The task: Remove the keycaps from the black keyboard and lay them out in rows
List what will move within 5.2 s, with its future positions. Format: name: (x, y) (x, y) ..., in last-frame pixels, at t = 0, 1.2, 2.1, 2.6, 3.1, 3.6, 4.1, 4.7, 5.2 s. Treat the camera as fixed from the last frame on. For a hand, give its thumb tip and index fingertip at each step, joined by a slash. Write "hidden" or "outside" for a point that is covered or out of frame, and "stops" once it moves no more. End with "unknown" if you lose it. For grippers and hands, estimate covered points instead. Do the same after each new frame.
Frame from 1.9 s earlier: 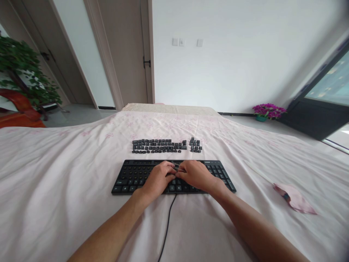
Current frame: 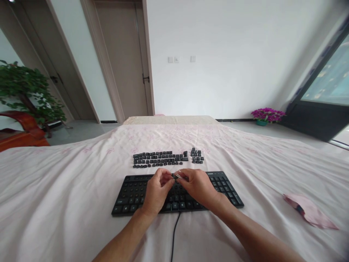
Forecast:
small metal keycap puller: (178, 175) hidden (189, 179) hidden hidden hidden hidden (186, 169) hidden
black keycap: (174, 176) (174, 152) hidden hidden hidden hidden hidden hidden hidden
black keycap: hidden hidden hidden hidden hidden (182, 190) (181, 181) (182, 173) (178, 151)
left hand: (175, 179)/(171, 176) (173, 184)/(178, 181) (178, 191)/(181, 185) (184, 192)/(186, 190) (188, 187)/(189, 193) (188, 190)/(184, 191) (184, 185)/(182, 183) (179, 184)/(175, 169) (179, 187)/(183, 178)
right hand: (179, 179)/(176, 178) (176, 152)/(175, 151) (187, 170)/(185, 178) (184, 181)/(186, 190) (189, 178)/(191, 193) (185, 182)/(187, 194) (186, 169)/(183, 176) (184, 171)/(184, 172) (180, 150)/(180, 150)

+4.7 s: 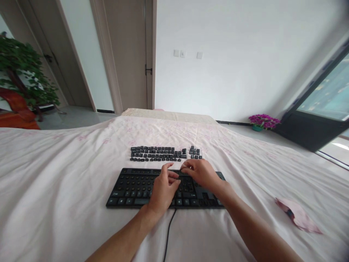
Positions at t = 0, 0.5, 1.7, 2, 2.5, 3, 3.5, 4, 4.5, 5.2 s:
small metal keycap puller: (185, 166) hidden (174, 156) (149, 178) (117, 180) hidden hidden hidden hidden (125, 172)
black keycap: (182, 170) (178, 147) hidden hidden hidden hidden hidden hidden hidden hidden
black keycap: hidden hidden hidden hidden hidden hidden hidden hidden (116, 185) (117, 173)
left hand: (178, 180)/(175, 166) (177, 184)/(182, 175) (153, 158)/(157, 156) (122, 174)/(126, 173) (112, 183)/(118, 180) (112, 190)/(115, 187) (118, 192)/(119, 193) (119, 192)/(120, 191) (117, 188)/(120, 183) (115, 183)/(116, 168)
right hand: (184, 168)/(183, 168) (180, 146)/(179, 146) (174, 147)/(173, 155) (152, 159)/(147, 168) (115, 172)/(117, 179) (100, 185)/(106, 189) (104, 187)/(111, 194) (113, 181)/(117, 193) (122, 173)/(120, 185) (125, 176)/(125, 176)

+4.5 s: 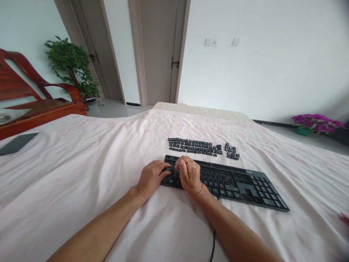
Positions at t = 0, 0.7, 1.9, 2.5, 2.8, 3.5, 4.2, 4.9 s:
small metal keycap puller: hidden (175, 159) hidden (187, 162) (177, 168) hidden hidden (175, 161)
black keycap: (172, 168) (170, 159) (170, 136) stops
black keycap: hidden hidden hidden hidden hidden hidden (178, 169) (173, 163)
left hand: (170, 171)/(170, 167) (167, 167)/(168, 155) (166, 162)/(171, 158) (169, 165)/(173, 165) (171, 170)/(175, 169) (176, 176)/(176, 176) (177, 174)/(179, 170) (174, 168)/(170, 155)
right hand: (180, 159)/(176, 169) (175, 163)/(175, 162) (174, 133)/(174, 134) (188, 147)/(184, 155) (177, 163)/(174, 165) (169, 173)/(168, 176) (186, 160)/(180, 169) (175, 166)/(174, 166)

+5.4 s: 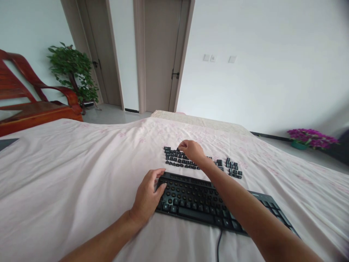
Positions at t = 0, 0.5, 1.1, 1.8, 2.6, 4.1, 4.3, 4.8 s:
black keycap: hidden hidden hidden hidden hidden (186, 158) (183, 147) (178, 148)
left hand: (162, 184)/(165, 171) (161, 183)/(166, 173) (161, 183)/(167, 173) (172, 194)/(176, 194) (179, 201)/(177, 204) (176, 177)/(179, 164) (171, 169)/(173, 165) (169, 169)/(172, 168)
right hand: (181, 148)/(181, 149) (177, 146)/(175, 146) (176, 143)/(176, 146) (178, 183)/(174, 193) (175, 194)/(173, 205) (188, 159)/(188, 160) (187, 147)/(186, 148) (181, 148)/(181, 147)

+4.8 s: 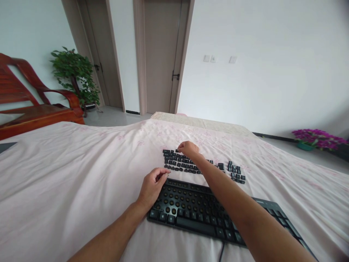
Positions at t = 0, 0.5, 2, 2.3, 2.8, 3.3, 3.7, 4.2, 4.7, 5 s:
small metal keycap puller: hidden hidden hidden hidden hidden hidden (185, 182) (185, 180) (186, 181) (193, 172)
black keycap: hidden hidden hidden hidden (191, 207) (185, 197) (179, 185) (181, 184) (181, 185) (184, 181)
left hand: (167, 174)/(170, 173) (166, 174)/(170, 172) (181, 216)/(181, 214) (184, 216)/(182, 213) (183, 211)/(185, 205) (181, 199)/(181, 196) (177, 179)/(178, 182) (180, 181)/(182, 187) (179, 180)/(181, 188) (180, 180)/(183, 185)
right hand: (180, 151)/(180, 150) (179, 151)/(179, 151) (177, 206)/(176, 219) (191, 201)/(187, 220) (206, 194)/(193, 204) (191, 181)/(182, 180) (182, 186)/(179, 181) (184, 181)/(181, 182) (183, 183)/(180, 181) (186, 177)/(185, 177)

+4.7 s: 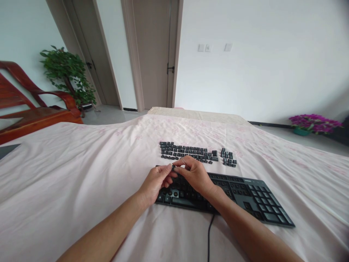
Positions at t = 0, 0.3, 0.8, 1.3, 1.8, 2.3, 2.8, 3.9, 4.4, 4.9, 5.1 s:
small metal keycap puller: (179, 166) (186, 157) hidden hidden hidden hidden hidden hidden (181, 177) hidden hidden
black keycap: (174, 168) (177, 165) (178, 142) (176, 144) stops
black keycap: hidden hidden hidden hidden hidden hidden hidden (184, 180) (178, 178) (183, 144) (181, 142)
left hand: (173, 165)/(175, 172) (173, 165)/(177, 170) (172, 168)/(176, 169) (173, 168)/(177, 170) (172, 169)/(177, 170) (177, 180)/(181, 180) (180, 193)/(179, 194) (179, 184)/(179, 170) (177, 181)/(174, 162) (175, 179)/(177, 165) (175, 178)/(178, 167)
right hand: (176, 168)/(174, 166) (180, 162)/(179, 162) (180, 142)/(179, 141) (178, 143)/(177, 143) (178, 134)/(178, 142) (187, 171)/(181, 181) (177, 183)/(176, 193) (195, 170)/(185, 174) (180, 179)/(179, 179) (187, 144)/(187, 144) (183, 142)/(183, 142)

